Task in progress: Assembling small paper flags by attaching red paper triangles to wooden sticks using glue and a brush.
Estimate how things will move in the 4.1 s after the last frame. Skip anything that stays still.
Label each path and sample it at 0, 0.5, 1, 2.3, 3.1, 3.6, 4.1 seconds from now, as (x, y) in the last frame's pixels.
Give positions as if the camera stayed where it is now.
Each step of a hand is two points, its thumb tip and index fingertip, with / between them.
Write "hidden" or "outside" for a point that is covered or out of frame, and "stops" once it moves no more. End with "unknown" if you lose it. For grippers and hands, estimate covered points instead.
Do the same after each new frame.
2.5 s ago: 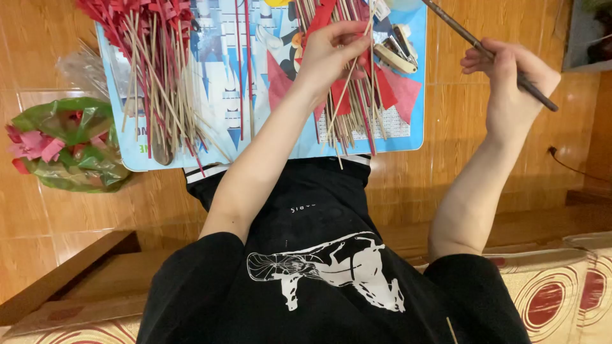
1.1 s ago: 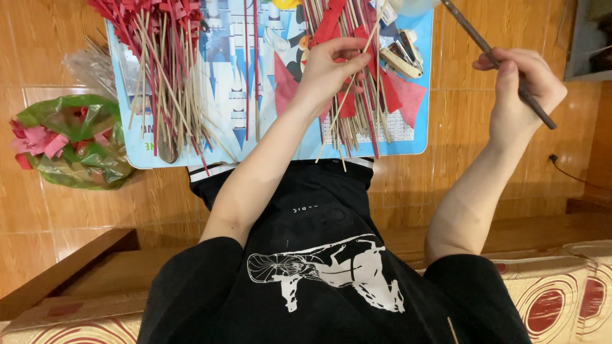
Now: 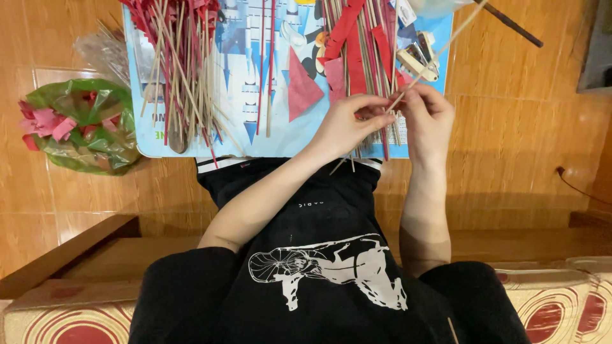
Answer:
thin wooden stick: (411, 84) (426, 87) (353, 108) (347, 102) (347, 109) stops
red paper triangle with pink back: (302, 90) (306, 94) (291, 40) (297, 42) (296, 49) (288, 60) (287, 58)
left hand: (391, 120)/(391, 104) (302, 99)/(293, 90) (303, 45)/(311, 55) (333, 56)/(334, 37) (338, 62)/(335, 28) (337, 71)/(323, 28) (337, 66)/(321, 24)
right hand: (412, 91)/(404, 88) (417, 101)/(412, 98) (359, 122)/(358, 120) (353, 118)/(346, 120) (354, 113)/(352, 95) stops

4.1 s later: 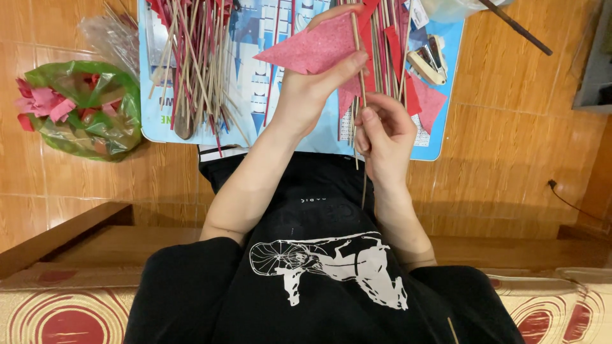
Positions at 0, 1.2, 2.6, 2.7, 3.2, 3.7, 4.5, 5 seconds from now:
thin wooden stick: (364, 107) (392, 124) (418, 104) (420, 102) (418, 97) (428, 92) (438, 95) (488, 99)
red paper triangle with pink back: (320, 48) (340, 94) (332, 118) (334, 116) (341, 113) (358, 100) (353, 106) (356, 110)
left hand: (362, 61)/(350, 18) (285, 94)/(351, 59) (352, 106)/(354, 96) (351, 100)/(356, 89) (357, 94)/(357, 81) (346, 84)/(354, 72) (356, 94)/(358, 85) (360, 94)/(356, 85)
right hand: (368, 112)/(369, 96) (402, 127)/(397, 110) (376, 105)/(376, 93) (380, 101)/(380, 89) (375, 98)/(378, 83) (397, 89)/(402, 78) (385, 93)/(393, 89) (383, 98)/(389, 87)

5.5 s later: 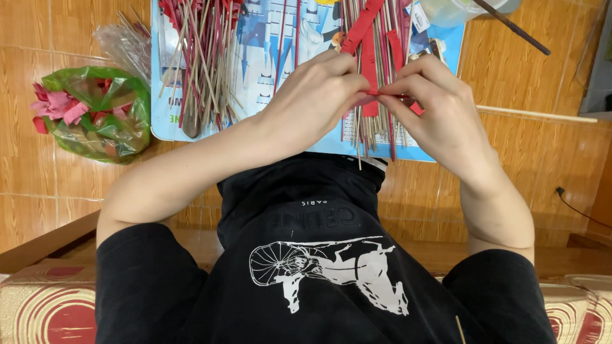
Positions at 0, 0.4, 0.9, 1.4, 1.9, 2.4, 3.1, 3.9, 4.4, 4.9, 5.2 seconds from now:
thin wooden stick: (476, 107) (447, 117) (402, 112) (404, 103) (376, 112) (362, 119) (356, 102) (357, 102) (351, 105) (359, 125) (358, 119)
red paper triangle with pink back: (361, 99) (348, 105) (345, 84) (363, 38) (349, 28) (348, 27) (350, 25) (357, 27) (358, 27) (371, 32) (365, 37)
left hand: (364, 102)/(365, 91) (347, 91)/(345, 80) (345, 53)/(349, 47) (356, 78)/(352, 61) (346, 62)/(348, 58) (340, 62)/(344, 63) (343, 53)/(343, 51) (347, 56)/(347, 45) (340, 50)/(341, 40) (348, 62)/(348, 55) (335, 33)/(337, 29)
right hand: (382, 98)/(386, 87) (403, 107)/(408, 99) (393, 104)/(397, 106) (384, 73)/(393, 77) (360, 95)/(366, 80) (365, 114)/(354, 114) (354, 110)/(357, 104) (354, 107)/(360, 104) (349, 114)/(354, 111) (356, 83)/(362, 92) (354, 87)/(362, 96)

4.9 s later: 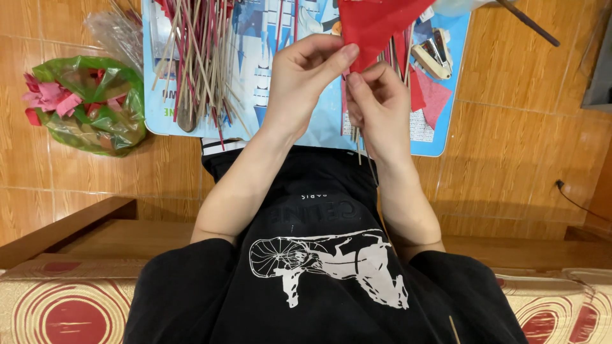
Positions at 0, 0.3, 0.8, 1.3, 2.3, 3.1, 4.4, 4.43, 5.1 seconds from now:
thin wooden stick: (360, 119) (359, 114) (359, 115) (358, 120) hidden hidden (267, 38) stops
red paper triangle with pink back: (373, 23) (367, 28) (361, 28) (365, 29) hidden hidden hidden hidden hidden
curled red paper triangle with pink back: (347, 88) (347, 88) (347, 88) (347, 88) (347, 88) (347, 88) (326, 63) (319, 61) (320, 73)
left hand: (349, 54)/(349, 47) (336, 23)/(338, 19) (348, 61)/(347, 58) outside/(294, 8) (272, 49)/(268, 28) (311, 86)/(306, 63) (304, 80)/(304, 56) (303, 79)/(303, 58) (318, 86)/(323, 85)
right hand: (356, 76)/(363, 86) (355, 80)/(363, 89) (355, 78)/(363, 88) (349, 83)/(354, 92) (346, 51)/(355, 29) (375, 96)/(380, 95) (414, 92)/(426, 77) (398, 92)/(407, 80) (354, 85)/(350, 93)

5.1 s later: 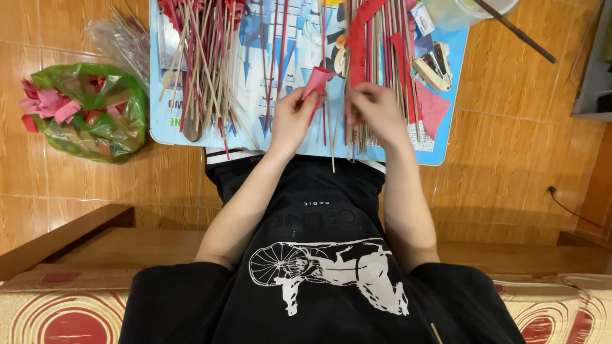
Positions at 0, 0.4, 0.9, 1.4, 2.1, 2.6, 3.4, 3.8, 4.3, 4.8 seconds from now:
dark-handled glue brush: (500, 18) (500, 18) (500, 18) (500, 18) (500, 18) (505, 25) (541, 70) (532, 63) (494, 82) (557, 54)
thin wooden stick: (348, 76) (436, 71) (544, 27) (487, 48) (414, 76) (394, 58) (387, 76) (394, 79) stops
curled red paper triangle with pink back: (317, 82) (325, 90) (327, 82) (342, 85) (321, 102) stops
left hand: (315, 94)/(320, 93) (318, 99)/(324, 91) (323, 101)/(323, 67) (323, 96)/(325, 72) (410, 55)/(414, 36) (394, 68)/(402, 50) (392, 80)/(397, 65) (396, 86)/(402, 69) (395, 85)/(401, 66) (393, 91)/(400, 75)
right hand: (350, 93)/(346, 101) (436, 97)/(433, 86) (568, 42)/(564, 35) (565, 33)/(558, 30) (416, 107)/(408, 96) (511, 38)/(523, 26) (580, 108)/(574, 94) (556, 91)/(552, 77) (533, 112)/(529, 99) (563, 83)/(563, 67)

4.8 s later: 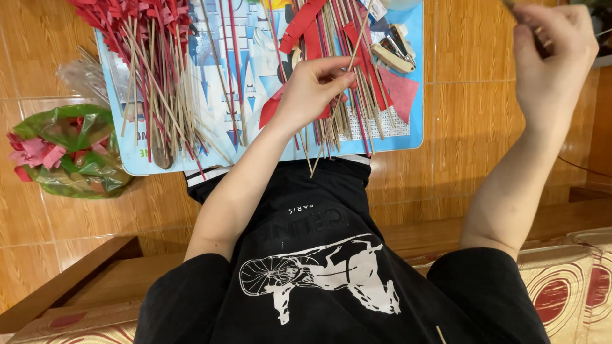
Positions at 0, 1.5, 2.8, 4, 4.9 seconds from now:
dark-handled glue brush: (512, 7) outside stops
thin wooden stick: (350, 67) (359, 84) (358, 78) (351, 92) (318, 99)
curled red paper triangle with pink back: (272, 107) (322, 73) (318, 80) (321, 139) (296, 115)
left hand: (351, 77)/(356, 59) (308, 86)/(311, 79) (318, 84)/(313, 74) (295, 96)/(329, 163) (302, 108)/(322, 113)
right hand: (524, 36)/(520, 20) (341, 85)/(344, 75) (321, 92)/(339, 64) (342, 117)/(339, 105) (332, 123)/(328, 111)

